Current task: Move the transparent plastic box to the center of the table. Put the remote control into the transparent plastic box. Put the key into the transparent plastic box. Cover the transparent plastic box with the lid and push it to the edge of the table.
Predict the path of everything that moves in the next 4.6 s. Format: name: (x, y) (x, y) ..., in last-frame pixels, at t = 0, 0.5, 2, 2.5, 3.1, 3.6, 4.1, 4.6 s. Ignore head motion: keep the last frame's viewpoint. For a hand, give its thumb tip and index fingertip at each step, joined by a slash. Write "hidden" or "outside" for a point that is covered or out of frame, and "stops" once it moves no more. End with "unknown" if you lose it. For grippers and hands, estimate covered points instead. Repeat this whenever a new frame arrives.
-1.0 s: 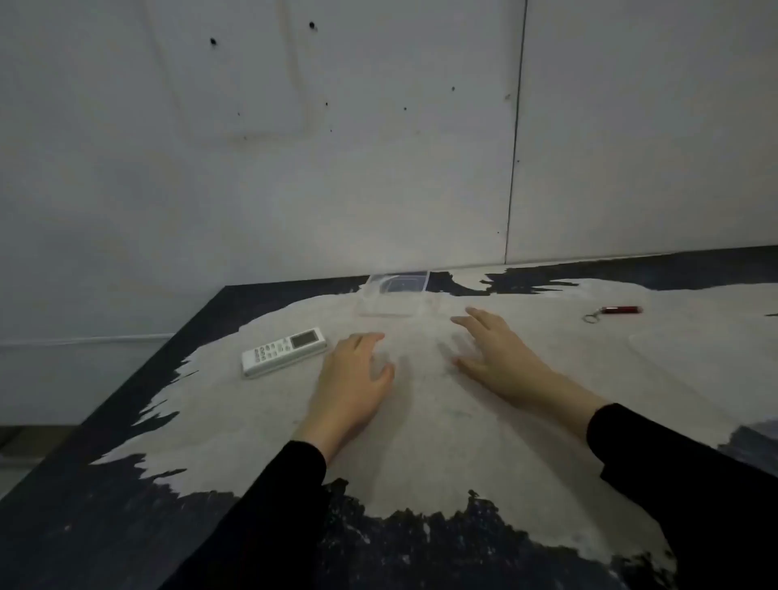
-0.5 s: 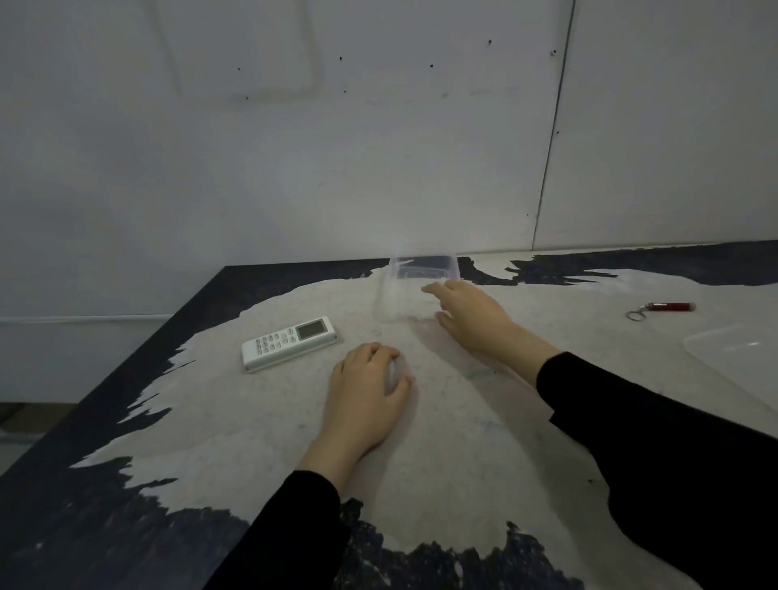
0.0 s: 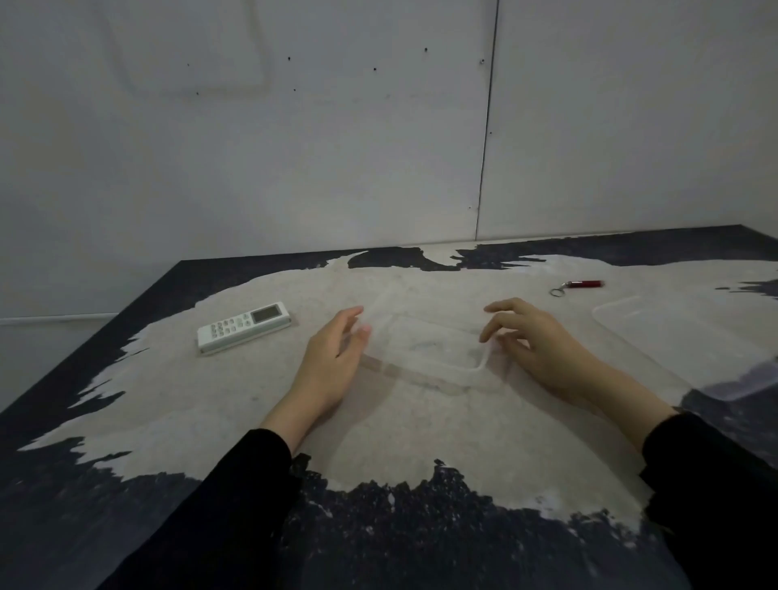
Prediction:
transparent plastic box: (427, 344) (442, 361) stops
white remote control: (244, 327) (244, 327) (439, 335) (431, 337) (432, 333) (432, 333) (431, 336) (426, 337)
red key with ring: (580, 285) (580, 285) (571, 286) (464, 309) (454, 347) (458, 376) stops
transparent plastic lid: (686, 346) (686, 346) (686, 346) (686, 346) (686, 346) (686, 346) (685, 345) (519, 281)
left hand: (367, 326)/(367, 309) (305, 317)/(292, 295) (444, 314)/(438, 310) (436, 322)/(437, 316) (422, 355)/(436, 347) (418, 352)/(424, 348) (424, 329)/(426, 323) (404, 302)/(412, 298)
right hand: (506, 336)/(483, 346) (488, 330)/(486, 292) (581, 286)/(578, 286) (475, 309)/(465, 307) (460, 349)/(450, 343) (465, 345)/(457, 345) (602, 317)/(594, 318) (477, 217)/(482, 222)

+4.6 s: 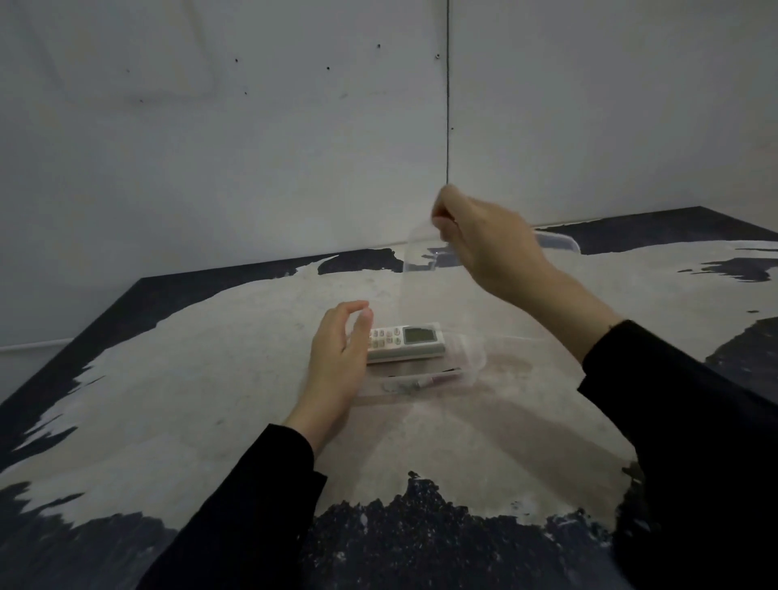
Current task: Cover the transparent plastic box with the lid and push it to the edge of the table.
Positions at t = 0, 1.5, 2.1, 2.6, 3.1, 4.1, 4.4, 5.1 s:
transparent plastic box: (416, 366) (416, 366) (416, 366) (416, 366) (416, 366) (386, 369) (279, 354) (192, 283)
white remote control: (396, 342) (396, 342) (396, 342) (396, 342) (396, 342) (376, 348) (269, 333) (188, 273)
red key with ring: (432, 378) (432, 378) (432, 378) (432, 378) (432, 378) (312, 373) (281, 372) (194, 287)
transparent plastic lid: (484, 280) (412, 342) (397, 346) (400, 345) (398, 342) (358, 367) (213, 342) (149, 269)
left hand: (370, 309)/(379, 303) (388, 335)/(376, 306) (391, 330)/(375, 308) (388, 340)/(377, 315) (383, 323)/(380, 302) (349, 380)/(361, 362) (223, 368)/(236, 355) (174, 304)/(154, 277)
right hand: (438, 217)/(444, 221) (474, 314)/(450, 310) (421, 333)/(432, 303) (410, 328)/(423, 306) (405, 333)/(416, 305) (399, 384)/(409, 369) (303, 353)/(299, 343) (198, 299)/(210, 283)

